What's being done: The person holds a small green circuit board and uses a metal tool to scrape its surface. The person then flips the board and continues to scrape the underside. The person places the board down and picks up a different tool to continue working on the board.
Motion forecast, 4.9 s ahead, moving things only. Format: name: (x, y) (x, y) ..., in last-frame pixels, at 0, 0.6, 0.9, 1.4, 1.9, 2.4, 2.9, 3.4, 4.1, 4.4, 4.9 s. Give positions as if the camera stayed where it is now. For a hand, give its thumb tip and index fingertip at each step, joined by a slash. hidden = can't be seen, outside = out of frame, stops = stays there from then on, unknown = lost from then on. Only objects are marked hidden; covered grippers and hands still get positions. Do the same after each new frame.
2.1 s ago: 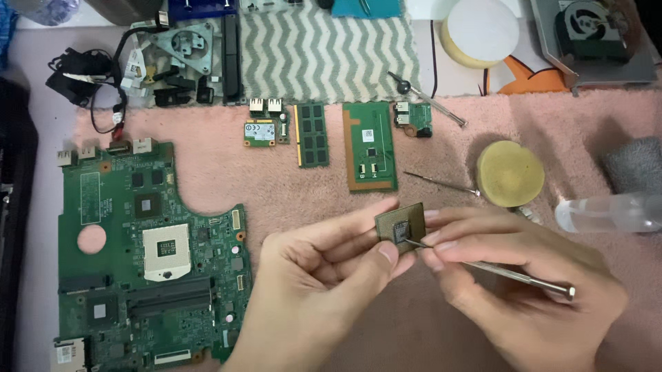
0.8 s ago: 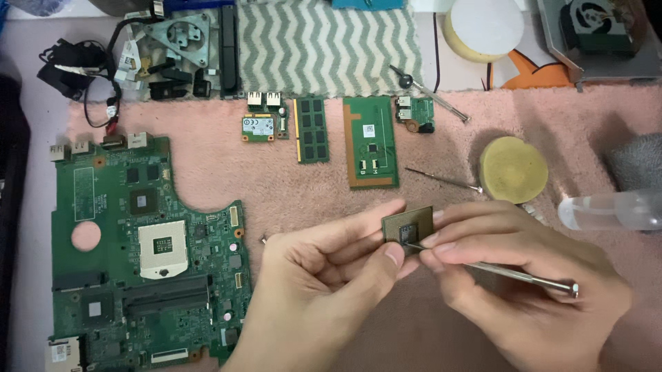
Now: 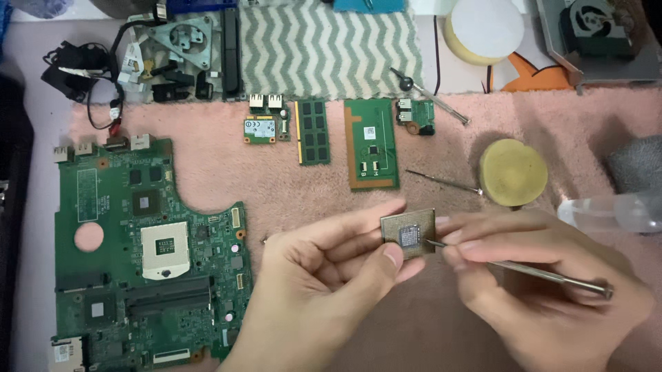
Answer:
small square green CPU chip: (409, 234) (409, 263) (391, 263) (386, 256) (383, 248) stops
long silver precision screwdriver: (521, 268) (535, 218) (514, 223) (473, 232) (461, 233) (458, 236) (456, 237) (448, 233) (449, 236) (449, 239) (453, 244)
left hand: (402, 253)/(405, 201) (408, 290)/(416, 254) (385, 303)/(388, 236) (381, 286)/(371, 241) (376, 275)/(371, 233) stops
right hand: (448, 250)/(464, 250) (479, 216)/(513, 221) (453, 230)/(483, 227) (429, 246)/(447, 242) (414, 245)/(435, 237) (407, 241)/(426, 239) (410, 244)/(425, 246) (411, 256)/(422, 229) (408, 255)/(415, 239) (406, 254)/(414, 244) (407, 265)/(417, 248)

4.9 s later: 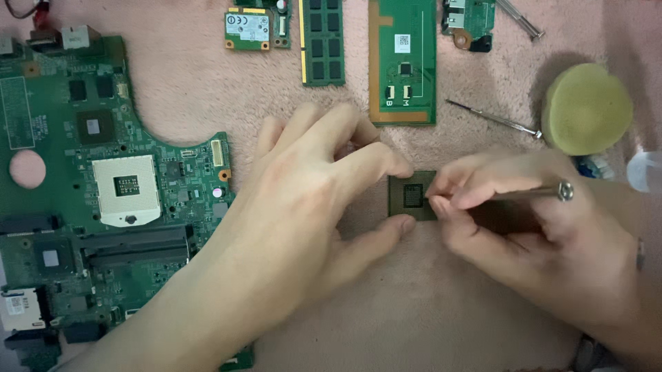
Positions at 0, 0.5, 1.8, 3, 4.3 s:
long silver precision screwdriver: (507, 194) (514, 176) (503, 182) (524, 157) (454, 174)
thin dark-tipped precision screwdriver: (494, 118) (494, 118) (494, 118) (494, 118) (505, 84)
right hand: (438, 217)/(459, 197) (448, 202)/(478, 180) (438, 207)/(468, 190) (460, 179)/(484, 156) (529, 110)/(536, 113)

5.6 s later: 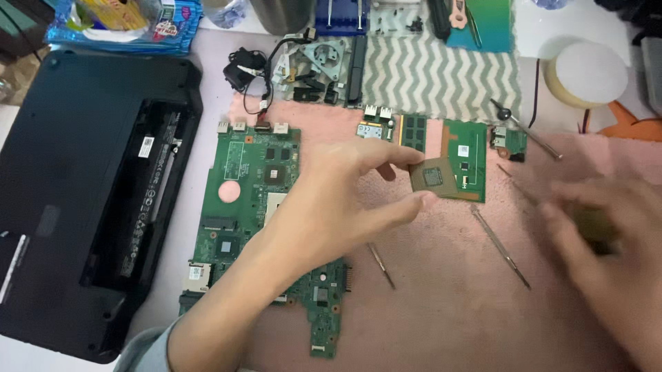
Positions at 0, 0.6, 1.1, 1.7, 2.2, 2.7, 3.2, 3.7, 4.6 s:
small square green CPU chip: (432, 177) (435, 151) (452, 185) (477, 240) (472, 244) stops
long silver precision screwdriver: (501, 246) (501, 246) (501, 246) (529, 199) (540, 197) stops
short silver precision screwdriver: (381, 265) (393, 282) hidden hidden (592, 184) (565, 202) (536, 220) (514, 226) (528, 237)
left hand: (420, 199)/(422, 162) (431, 177)/(421, 133) (437, 207)/(448, 174) (468, 263)/(477, 228) (466, 266)/(470, 229) (465, 266)/(468, 231) (464, 269)/(464, 228) (454, 269)/(461, 229) (457, 264)/(461, 231)
right hand: (550, 207)/(556, 194) (410, 304)/(447, 314) (558, 256)/(524, 209) (525, 198)/(520, 214) (547, 197)/(546, 196) (535, 194)/(547, 221) (528, 234)/(537, 156) (499, 249)/(504, 228) (503, 256)/(499, 246)

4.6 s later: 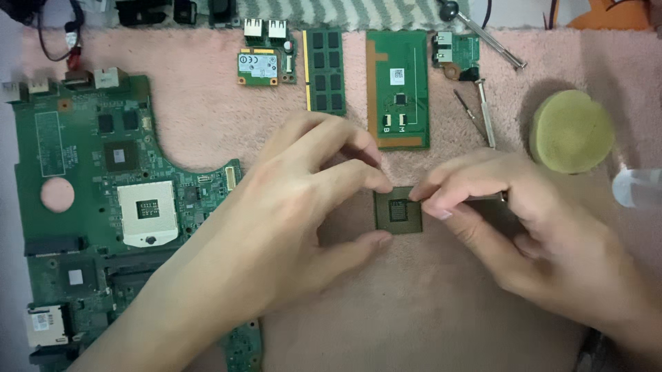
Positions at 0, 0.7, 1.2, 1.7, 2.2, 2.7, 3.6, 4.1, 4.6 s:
short silver precision screwdriver: (471, 198) (473, 203) (474, 210) (478, 218) (466, 196) (477, 191) (471, 196) (475, 198) (476, 211)
right hand: (443, 215)/(437, 204) (438, 207)/(434, 205) (432, 211)/(440, 211) (434, 222)/(441, 230) (448, 208)/(462, 203) (438, 206)/(447, 200) (434, 202)/(452, 210) (439, 207)/(453, 218) (436, 218)/(460, 235)

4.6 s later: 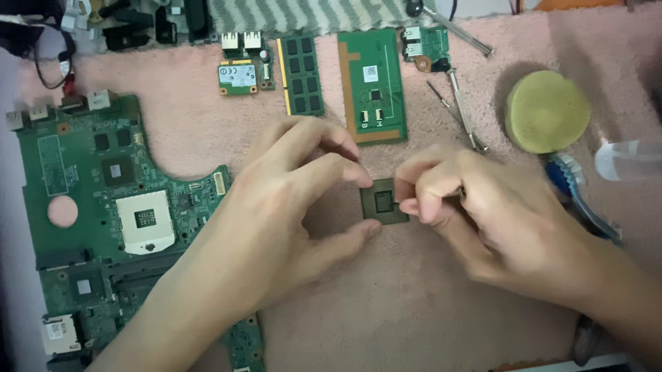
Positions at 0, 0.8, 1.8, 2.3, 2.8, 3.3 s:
short silver precision screwdriver: (450, 194) (460, 180) (453, 191) (449, 199) (454, 177) (449, 182)
right hand: (415, 204)/(436, 218) (418, 192)/(436, 198) (417, 198)/(432, 212) (418, 209)/(432, 223) (421, 187)/(433, 198) (412, 190)/(430, 201)

